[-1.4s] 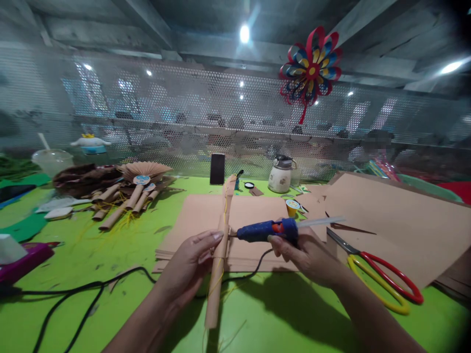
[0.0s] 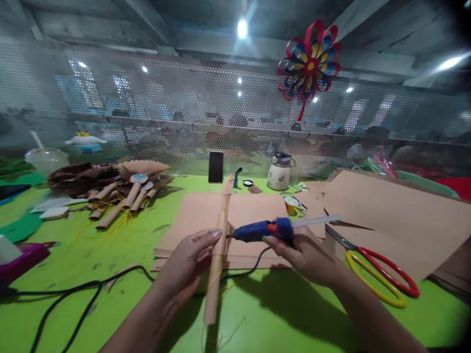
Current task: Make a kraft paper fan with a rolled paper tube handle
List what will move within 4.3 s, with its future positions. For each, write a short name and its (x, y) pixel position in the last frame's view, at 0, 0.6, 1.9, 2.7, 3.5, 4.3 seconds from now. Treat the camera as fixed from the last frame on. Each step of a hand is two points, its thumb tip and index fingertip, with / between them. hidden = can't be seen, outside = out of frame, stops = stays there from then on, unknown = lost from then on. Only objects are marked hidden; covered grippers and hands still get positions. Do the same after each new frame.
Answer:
right hand: (265, 240)/(272, 250) (265, 245)/(277, 255) (263, 248)/(275, 259) (265, 244)/(274, 255) (264, 247)/(278, 259) (264, 242)/(273, 252)

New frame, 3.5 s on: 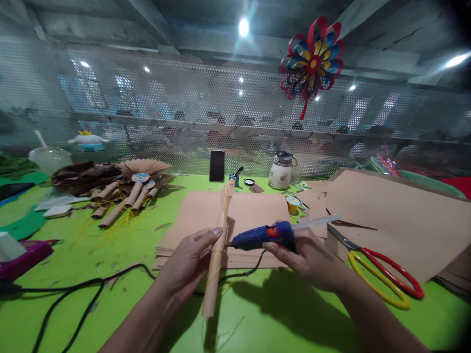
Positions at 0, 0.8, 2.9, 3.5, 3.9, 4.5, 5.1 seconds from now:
folded kraft paper fan with tube handle and yellow string: (218, 244) (219, 246) (218, 239) (219, 236) (219, 236) (223, 231) (218, 245)
blue hot glue gun: (266, 236) (265, 233) (264, 204) (263, 213) stops
left hand: (224, 233)/(227, 235) (226, 234)/(229, 235) (224, 234)/(224, 231) (225, 233)/(224, 231) (225, 234)/(224, 227) (234, 239)/(232, 231) (242, 249)/(231, 257)
right hand: (265, 246)/(279, 259) (264, 241)/(274, 252) (271, 215)/(266, 203) (254, 220)/(251, 221) (241, 252)/(234, 249) (234, 258)/(234, 258) (246, 265)/(245, 265)

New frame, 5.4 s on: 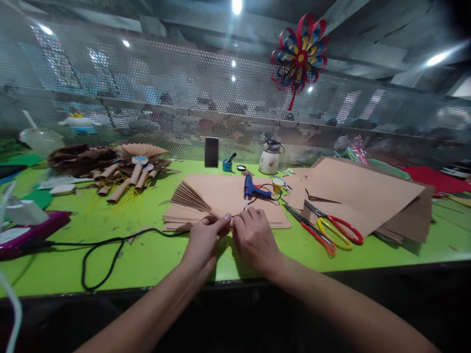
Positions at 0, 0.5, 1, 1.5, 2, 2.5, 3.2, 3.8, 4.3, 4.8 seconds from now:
folded kraft paper fan with tube handle and yellow string: (216, 215) (206, 229) (193, 247) (192, 250) (191, 247) (192, 247) (192, 248) (193, 249) stops
left hand: (235, 216)/(226, 221) (217, 241)/(217, 236) (196, 252)/(203, 248) (200, 250)/(204, 250) (202, 248)/(204, 249) (200, 249)/(206, 249) stops
right hand: (237, 227)/(235, 228) (227, 237)/(228, 240) (221, 247)/(222, 250) (216, 251)/(221, 253) stops

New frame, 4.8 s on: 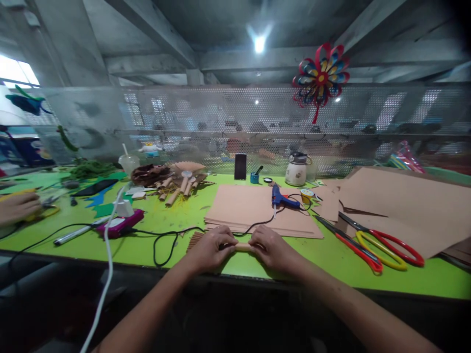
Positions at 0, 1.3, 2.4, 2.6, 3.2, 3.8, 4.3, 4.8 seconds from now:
folded kraft paper fan with tube handle and yellow string: (230, 246) (232, 245) (235, 243) (235, 243) (233, 238) (254, 203) (260, 202) (256, 205)
left hand: (237, 247)/(241, 247) (237, 247)/(240, 248) (239, 244)/(240, 243) (234, 235)/(239, 227) (231, 256)/(238, 252) (245, 213)/(246, 212) (256, 206)/(262, 203) (256, 204)/(260, 206)
right hand: (250, 248)/(254, 251) (252, 249)/(257, 252) (252, 249)/(257, 250) (252, 248)/(257, 249) (254, 241)/(259, 248) (269, 217)/(268, 228) (271, 213)/(264, 220) (267, 212)/(263, 224)

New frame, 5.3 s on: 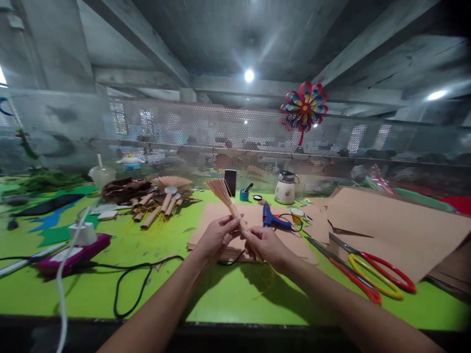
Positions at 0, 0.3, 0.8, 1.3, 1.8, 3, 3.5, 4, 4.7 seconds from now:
folded kraft paper fan with tube handle and yellow string: (238, 220) (238, 219) (242, 217) (241, 219) (223, 213) (226, 214) (224, 213) (220, 211) (225, 215)
left hand: (241, 220)/(245, 217) (242, 221)/(245, 222) (241, 220)/(247, 217) (240, 220)/(243, 215) (220, 208)/(221, 205) (221, 212)/(226, 208) (220, 210)/(226, 206) (217, 210)/(223, 205) (224, 214)/(228, 211)
right hand: (241, 232)/(245, 243) (239, 233)/(243, 245) (248, 230)/(242, 240) (251, 229)/(242, 244) (244, 238)/(243, 249) (245, 247)/(243, 254) (247, 247)/(247, 257) (245, 245)/(236, 235) (249, 240)/(244, 243)

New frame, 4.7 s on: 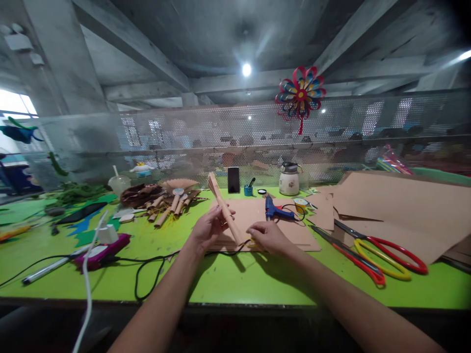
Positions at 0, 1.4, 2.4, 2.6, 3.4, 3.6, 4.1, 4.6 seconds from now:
folded kraft paper fan with tube handle and yellow string: (224, 210) (232, 219) (224, 212) (223, 211) (231, 215) stops
right hand: (248, 231)/(244, 234) (247, 235)/(248, 236) (238, 253)/(242, 260) (240, 260)/(241, 266) (238, 243)/(238, 240) (240, 239)/(242, 240) (240, 238)/(243, 245) (242, 235)/(243, 249)

